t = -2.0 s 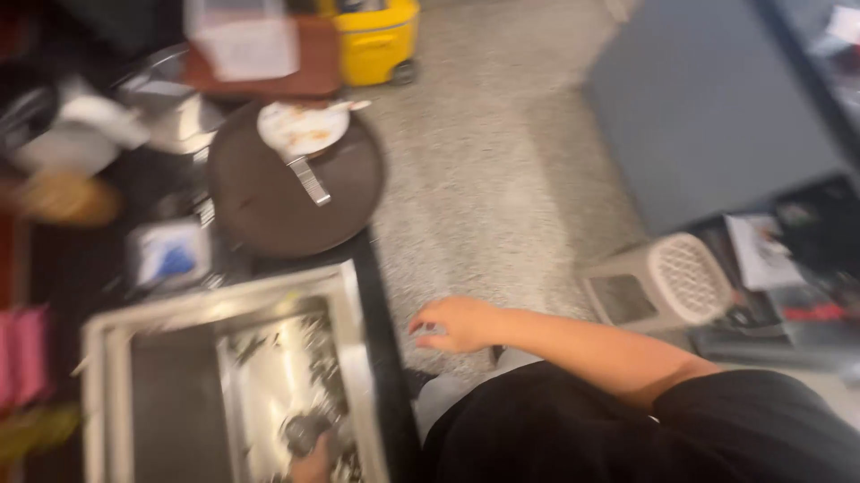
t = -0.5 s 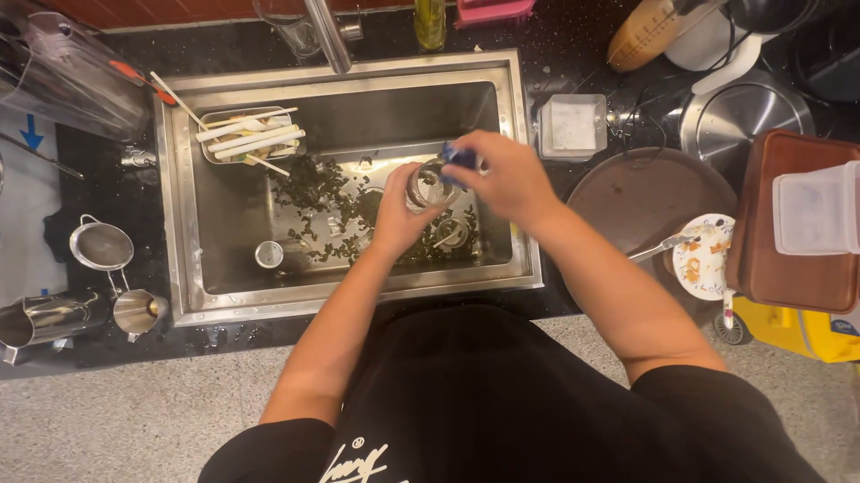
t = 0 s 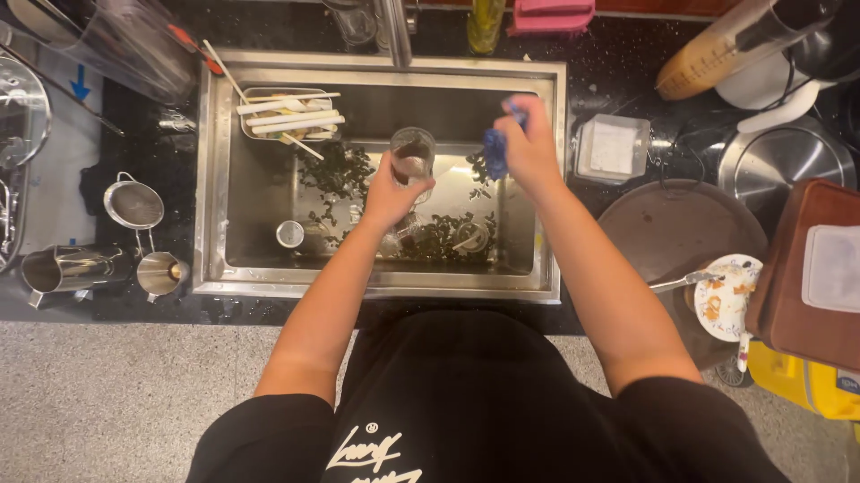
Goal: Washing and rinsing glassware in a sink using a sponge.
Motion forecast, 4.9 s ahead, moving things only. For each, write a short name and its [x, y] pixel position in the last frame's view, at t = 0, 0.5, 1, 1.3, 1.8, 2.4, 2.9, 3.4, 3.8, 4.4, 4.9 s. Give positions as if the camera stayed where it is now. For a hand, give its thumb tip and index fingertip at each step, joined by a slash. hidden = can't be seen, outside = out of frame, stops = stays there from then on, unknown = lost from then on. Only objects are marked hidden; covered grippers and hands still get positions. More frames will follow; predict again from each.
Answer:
clear drinking glass with brown band: [413, 156] [408, 156] [410, 157] [412, 162] [404, 194] [413, 165] [403, 205] [412, 208] [400, 188] [429, 205] [438, 179]
blue sponge: [499, 148] [466, 114] [435, 82] [437, 89] hidden hidden hidden [435, 95] [419, 110] [430, 205] [419, 181]
left hand: [432, 182]/[411, 163] [429, 184]/[408, 146] [417, 185]/[392, 142] [421, 185]/[395, 140] [412, 206]/[396, 193] [427, 186]/[411, 139] [417, 217]/[395, 210] [405, 237]/[400, 197] [410, 210]/[393, 167] [426, 227]/[430, 181] [436, 206]/[421, 154]
right hand: [500, 123]/[507, 102] [421, 65]/[417, 31] [429, 90]/[422, 66] [435, 100]/[425, 57] [439, 103]/[429, 53] [437, 104]/[424, 54] [431, 105]/[420, 57] [419, 49]/[415, 62] [429, 132]/[433, 75] [436, 215]/[433, 206] [449, 214]/[445, 207]

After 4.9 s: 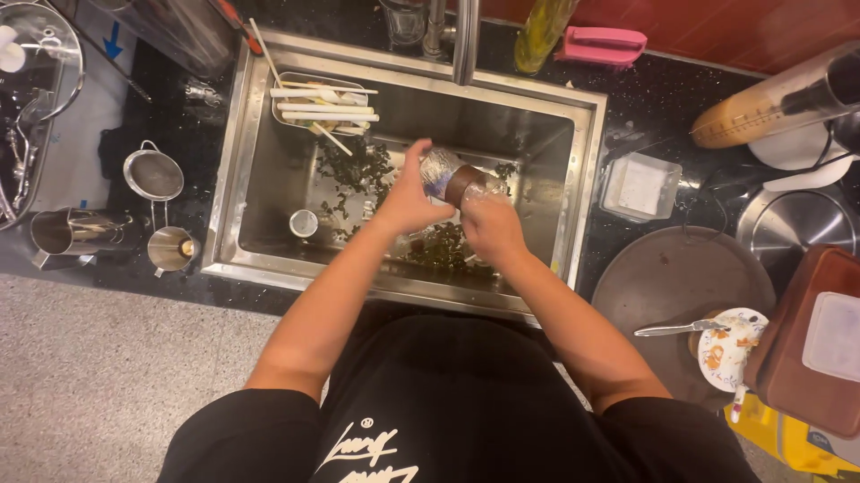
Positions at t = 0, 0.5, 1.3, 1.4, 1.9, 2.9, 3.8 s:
clear drinking glass with brown band: [457, 180] [445, 183] [438, 176] [434, 177] [436, 175] [409, 164] [433, 173]
blue sponge: [438, 180] [423, 167] [420, 160] [416, 162] [422, 171] [426, 212] [429, 165]
left hand: [451, 207]/[444, 153] [446, 160]/[424, 149] [399, 136]/[427, 140] [400, 136]/[434, 141] [413, 137]/[437, 149] [356, 124]/[396, 131] [418, 132]/[428, 138]
right hand: [461, 216]/[459, 209] [447, 230]/[436, 187] [443, 233]/[427, 184] [452, 227]/[425, 180] [439, 230]/[424, 189] [439, 229]/[422, 189] [450, 220]/[436, 198]

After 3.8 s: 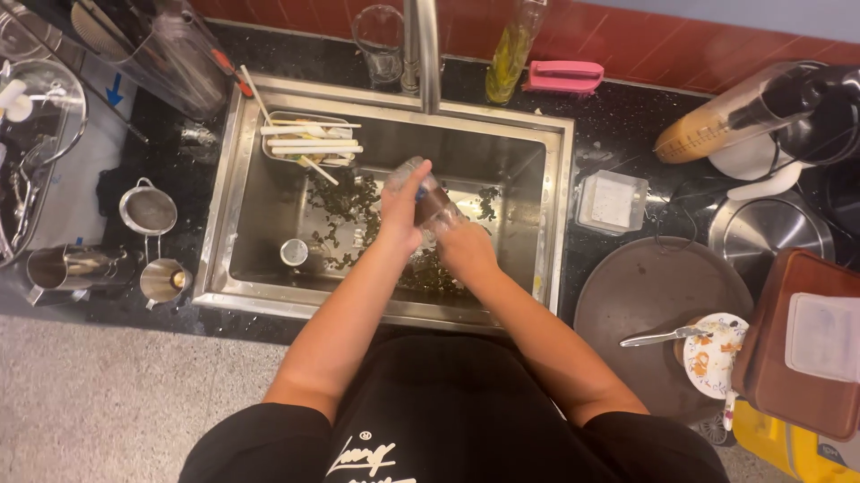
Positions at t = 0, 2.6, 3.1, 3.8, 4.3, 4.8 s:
clear drinking glass with brown band: [426, 199] hidden hidden [458, 185] [476, 196] [446, 189]
blue sponge: [422, 192] hidden hidden [479, 234] [520, 186] [468, 180]
right hand: [445, 243]/[430, 223] [491, 235]/[491, 221] [472, 227]/[475, 220] [478, 262]/[479, 238] [509, 202]/[511, 170] [464, 199]/[463, 162]

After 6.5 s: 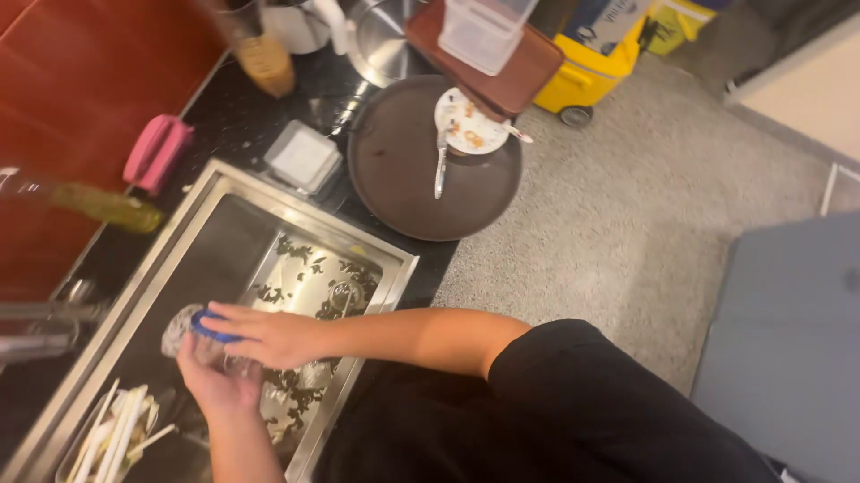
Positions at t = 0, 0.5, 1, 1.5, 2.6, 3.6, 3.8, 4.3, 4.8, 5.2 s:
clear drinking glass with brown band: [208, 343] [215, 340] [196, 360] [192, 377] [198, 385] [174, 426] [173, 430] [203, 402] [205, 411] [201, 411]
blue sponge: [214, 326] [227, 330] [223, 353] [217, 365] [222, 379] [204, 417] [202, 423] [232, 386] [224, 400] [240, 426]
left hand: [178, 339]/[208, 320] [191, 339]/[217, 316] [155, 369]/[197, 346] [160, 399]/[183, 366] [185, 383]/[164, 390] [145, 423]/[151, 420] [140, 444]/[146, 430] [158, 427]/[169, 407] [186, 408]/[181, 389] [163, 422]/[171, 398]
right hand: [231, 349]/[203, 324] [245, 378]/[213, 328] [219, 385]/[214, 350] [220, 424]/[207, 345] [254, 395]/[204, 363] [221, 432]/[186, 418] [229, 434]/[189, 429] [234, 414]/[210, 377] [228, 412]/[183, 386] [230, 444]/[181, 400]

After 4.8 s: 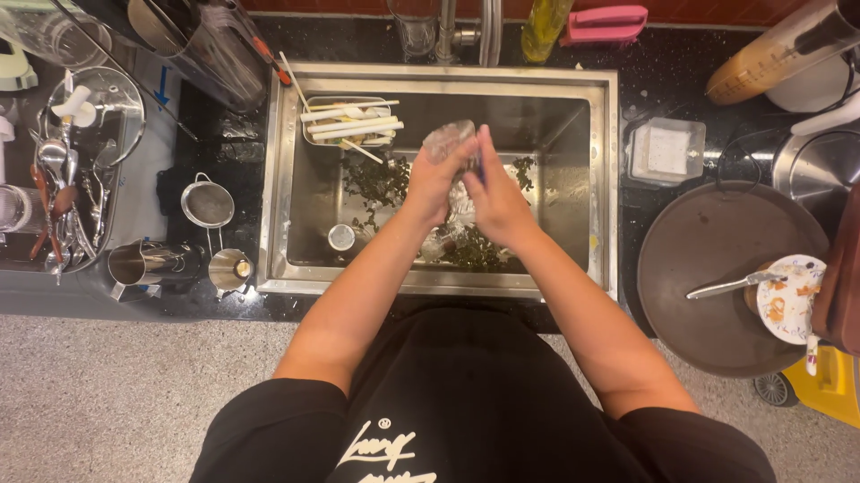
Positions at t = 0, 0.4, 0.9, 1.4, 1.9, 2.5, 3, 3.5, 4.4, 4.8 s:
blue sponge: [480, 169] [476, 193] [473, 186] [470, 178] [479, 191] [480, 205] [484, 198] [485, 202] [450, 197] [498, 206]
left hand: [466, 141]/[460, 128] [451, 128]/[452, 123] [475, 139]/[463, 131] [465, 138]/[469, 138] [460, 135]/[448, 133] [457, 134]/[471, 145] [467, 133]/[471, 134] [458, 127]/[465, 131] [444, 130]/[463, 143] [449, 133]/[460, 143]
right hand: [470, 176]/[484, 132] [462, 191]/[487, 137] [486, 167]/[495, 136] [479, 174]/[495, 122] [471, 190]/[492, 137] [461, 202]/[484, 148] [458, 197]/[484, 139] [452, 203]/[480, 139] [442, 203]/[461, 139] [498, 209]/[495, 173]

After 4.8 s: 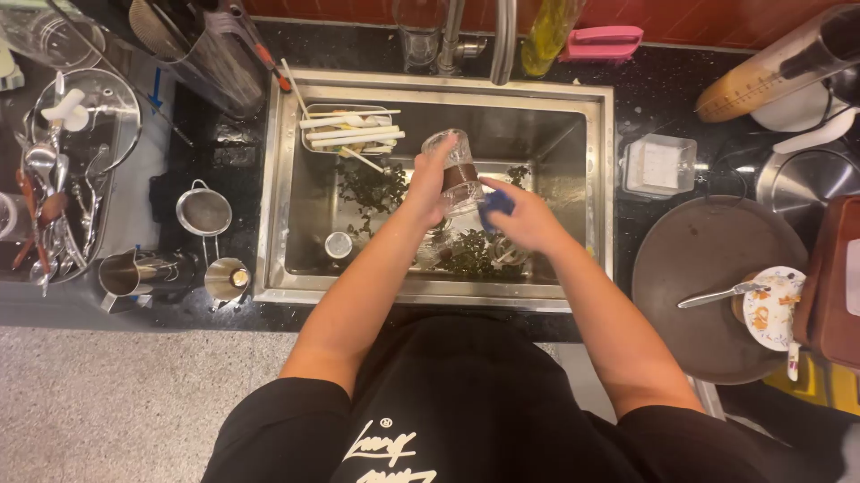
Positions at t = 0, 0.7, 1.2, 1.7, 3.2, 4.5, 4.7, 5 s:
clear drinking glass with brown band: [454, 172] [484, 167] [474, 184] [498, 147] [469, 189] [473, 171] [471, 167] [477, 161]
blue sponge: [496, 207] [674, 171] stops
left hand: [448, 135]/[458, 145] [492, 140]/[467, 129] [457, 146]/[471, 160] [520, 166]/[502, 108] [429, 167]/[442, 185] [441, 152]/[466, 162] [438, 153]/[469, 155] [444, 159]/[471, 160]
right hand: [494, 211]/[491, 175] [607, 107]/[621, 85] [486, 74]/[489, 65] [508, 144]/[480, 144] [465, 205]/[473, 158] [477, 192]/[476, 181] [468, 189]/[472, 176] [475, 188]/[476, 168]

